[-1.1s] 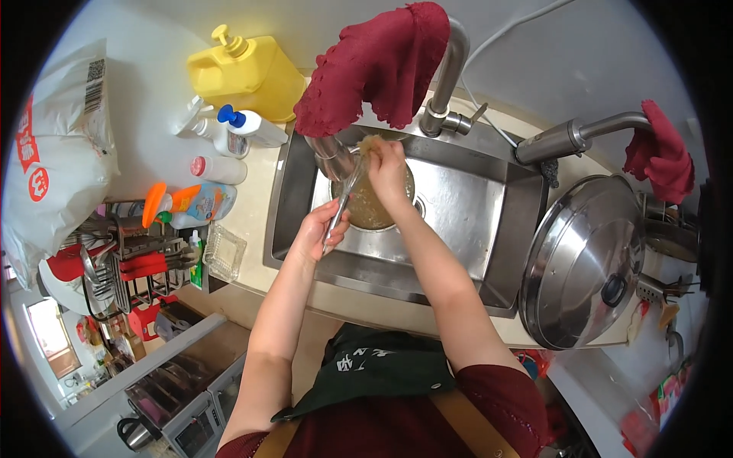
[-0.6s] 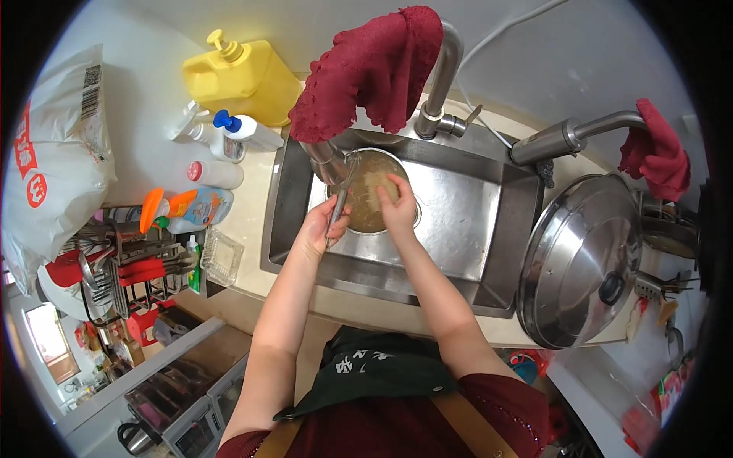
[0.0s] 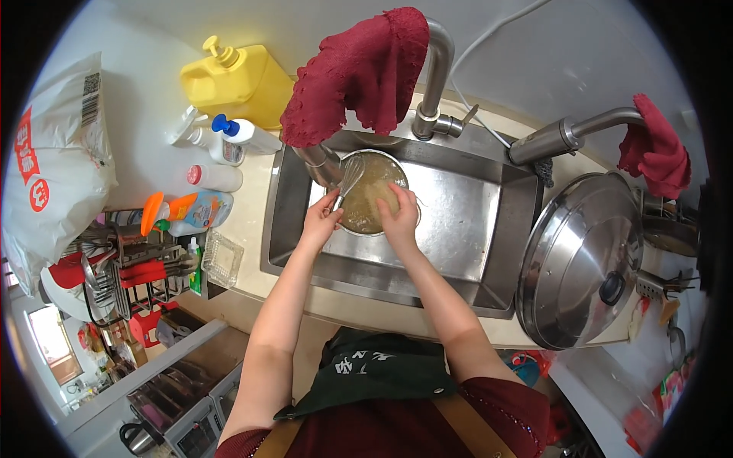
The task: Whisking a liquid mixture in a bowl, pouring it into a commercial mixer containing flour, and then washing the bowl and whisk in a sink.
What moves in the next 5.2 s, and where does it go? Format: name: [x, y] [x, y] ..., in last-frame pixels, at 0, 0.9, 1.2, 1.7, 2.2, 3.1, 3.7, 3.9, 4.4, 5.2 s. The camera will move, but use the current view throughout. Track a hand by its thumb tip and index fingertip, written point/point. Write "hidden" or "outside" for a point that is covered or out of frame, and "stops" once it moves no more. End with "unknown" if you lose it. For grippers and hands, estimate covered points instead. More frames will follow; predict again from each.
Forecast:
metal wire whisk: [344, 190] [344, 185] [339, 161] [333, 181] [317, 197] [337, 178] [335, 214] [330, 217] [330, 239] [224, 383]
tan dish sponge: [381, 197] [400, 201] [405, 226] [383, 214] [341, 190] [463, 179] [469, 135] [473, 119] [484, 128] hidden
left hand: [344, 211]/[339, 191] [337, 178]/[349, 178] [331, 151]/[346, 154] [322, 162]/[341, 166] [311, 189]/[321, 189] [341, 173]/[345, 182] [340, 225]/[336, 238] [326, 236]/[317, 235] [321, 255]/[316, 251] [230, 390]/[228, 388]
right hand: [382, 202]/[390, 186] [403, 200]/[409, 188] [413, 221]/[416, 212] [386, 216]/[392, 201] [345, 171]/[339, 165] [478, 167]/[475, 158] [479, 123]/[480, 108] [467, 137]/[477, 112] [441, 241]/[449, 228] [207, 347]/[210, 341]

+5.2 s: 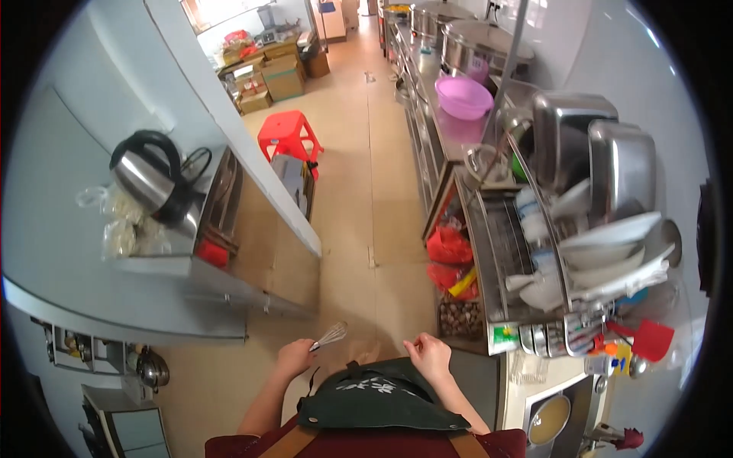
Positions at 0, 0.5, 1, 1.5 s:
metal wire whisk: [320, 341] [330, 224] [311, 163] [328, 88]
left hand: [314, 354]/[312, 347] [327, 234]/[322, 232] [309, 168]/[306, 169] [323, 92]/[322, 91]
right hand: [408, 344]/[418, 347] [414, 239]/[424, 233] [371, 143]/[373, 141] [374, 113]/[380, 114]

